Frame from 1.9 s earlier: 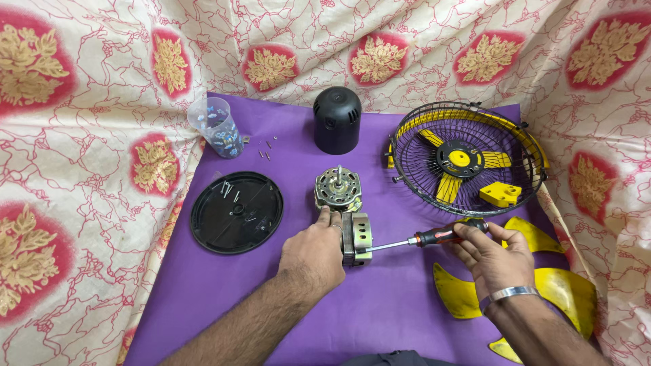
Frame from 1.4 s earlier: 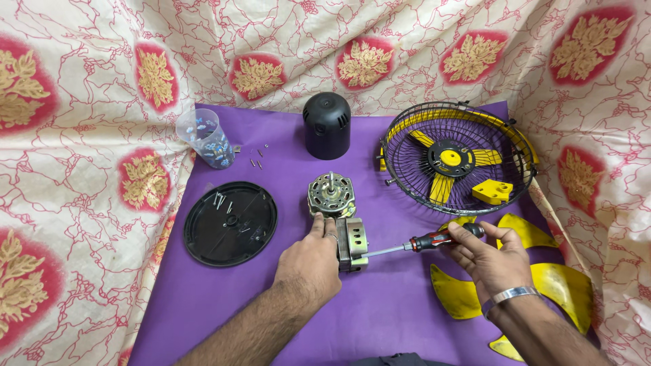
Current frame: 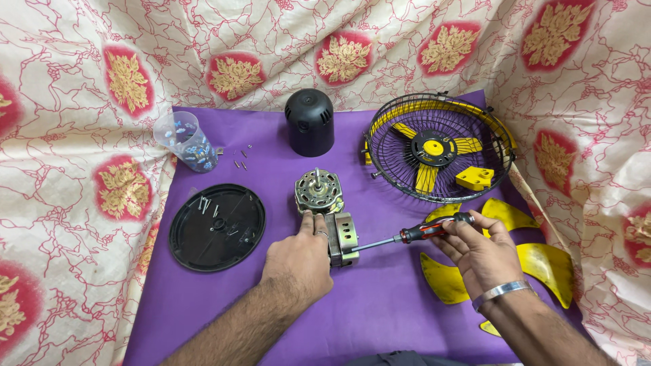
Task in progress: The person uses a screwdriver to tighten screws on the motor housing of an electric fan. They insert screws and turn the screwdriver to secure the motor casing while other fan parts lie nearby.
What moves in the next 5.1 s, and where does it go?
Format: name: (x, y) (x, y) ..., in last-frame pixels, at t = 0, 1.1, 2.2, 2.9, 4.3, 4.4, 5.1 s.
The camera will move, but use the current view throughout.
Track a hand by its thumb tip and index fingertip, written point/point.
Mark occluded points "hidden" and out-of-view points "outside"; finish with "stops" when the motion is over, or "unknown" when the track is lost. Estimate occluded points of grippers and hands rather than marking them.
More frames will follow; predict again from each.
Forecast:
left hand: (312, 270)/(313, 216) (312, 275)/(312, 217) (323, 270)/(314, 221) (321, 267)/(306, 219) (327, 265)/(311, 218) stops

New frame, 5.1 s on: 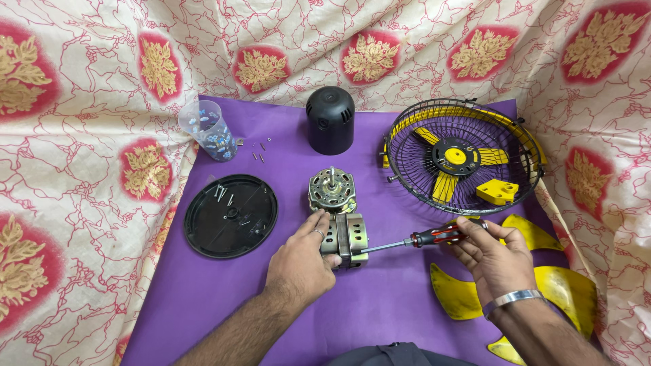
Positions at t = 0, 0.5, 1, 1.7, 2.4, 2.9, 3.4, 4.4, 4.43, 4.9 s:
right hand: (467, 222)/(487, 223) (465, 229)/(488, 228) (460, 228)/(485, 229) (460, 232)/(487, 231) (464, 229)/(485, 231) (465, 228)/(474, 229) (464, 234)/(487, 233) (459, 233)/(484, 230) (459, 233)/(485, 232) (457, 226)/(483, 227)

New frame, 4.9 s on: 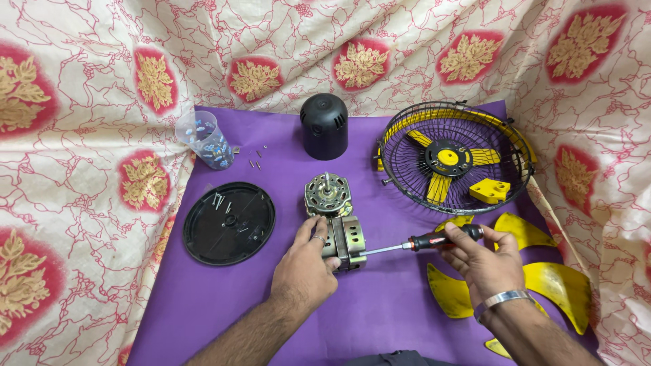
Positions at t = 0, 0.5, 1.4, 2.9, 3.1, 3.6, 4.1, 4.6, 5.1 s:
right hand: (454, 230)/(479, 230) (450, 233)/(472, 229) (449, 236)/(475, 236) (455, 234)/(458, 232) (457, 233)/(477, 237) (451, 231)/(476, 225) (449, 238)/(474, 235) (452, 230)/(473, 224) (460, 231)/(471, 224)

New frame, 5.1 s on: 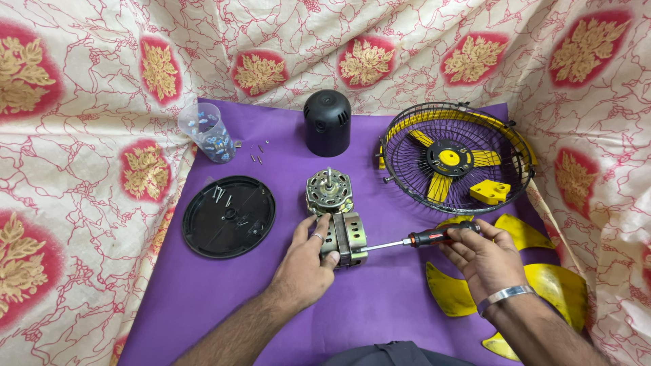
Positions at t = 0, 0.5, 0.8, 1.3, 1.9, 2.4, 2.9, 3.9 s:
red and black screwdriver: (418, 239) (418, 242) (419, 247) (416, 268) (406, 285) (407, 291) (412, 289) (404, 236)
left hand: (333, 257)/(323, 215) (335, 254)/(322, 212) (334, 258)/(321, 215) (364, 276)/(317, 218) (359, 274)/(320, 218) (363, 278)/(329, 221) (364, 281)/(332, 220) (333, 227)/(330, 227)
right hand: (459, 228)/(470, 221) (453, 233)/(477, 227) (456, 237)/(479, 235) (439, 280)/(439, 263) (416, 291)/(416, 306) (410, 301)/(413, 301) (421, 299)/(426, 302) (366, 228)/(349, 239)

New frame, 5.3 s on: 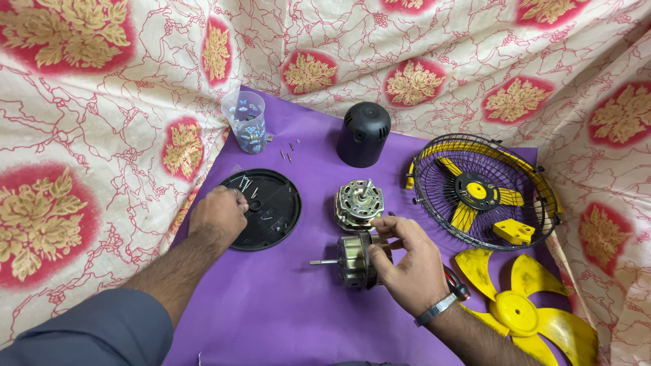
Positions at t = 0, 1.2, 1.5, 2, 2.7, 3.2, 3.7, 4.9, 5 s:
left hand: (246, 206)/(242, 207) (289, 184)/(287, 183) (346, 255)/(340, 244) (351, 282)/(359, 275) (349, 283)/(344, 277) (358, 279)/(352, 274) (354, 282)/(344, 265) (363, 287)/(357, 267) (355, 280)/(349, 262)
right hand: (374, 248)/(378, 223) (375, 243)/(378, 225) (353, 265)/(351, 251) (383, 282)/(383, 275) (397, 270)/(393, 274) (390, 270)/(388, 274) (378, 275)/(378, 280) (388, 279)/(394, 276) (397, 275)/(401, 275)

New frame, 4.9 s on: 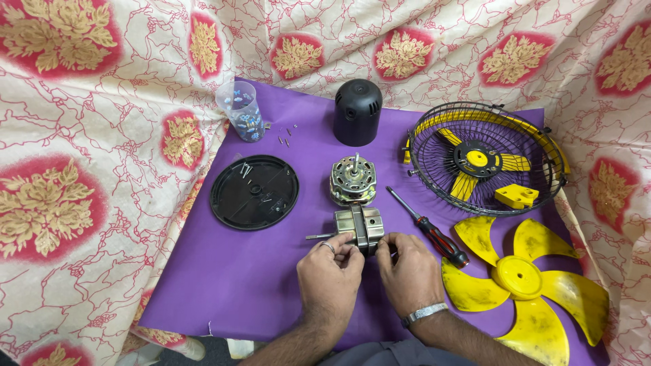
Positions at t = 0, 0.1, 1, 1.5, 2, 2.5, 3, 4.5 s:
long silver screw: hidden hidden hidden hidden hidden hidden (252, 157) (375, 255)
left hand: (355, 252)/(349, 235) (346, 246)/(341, 230) (250, 163)/(243, 157) (242, 169)/(230, 167) (240, 170)/(231, 171) (240, 172)/(233, 172) (247, 163)/(246, 168) (339, 247)/(324, 231)
right hand: (382, 244)/(388, 243) (390, 240)/(395, 241) (295, 177)/(298, 179) (301, 197)/(307, 194) (302, 203)/(307, 199) (314, 202)/(319, 199) (317, 200)/(322, 195) (386, 246)/(385, 242)

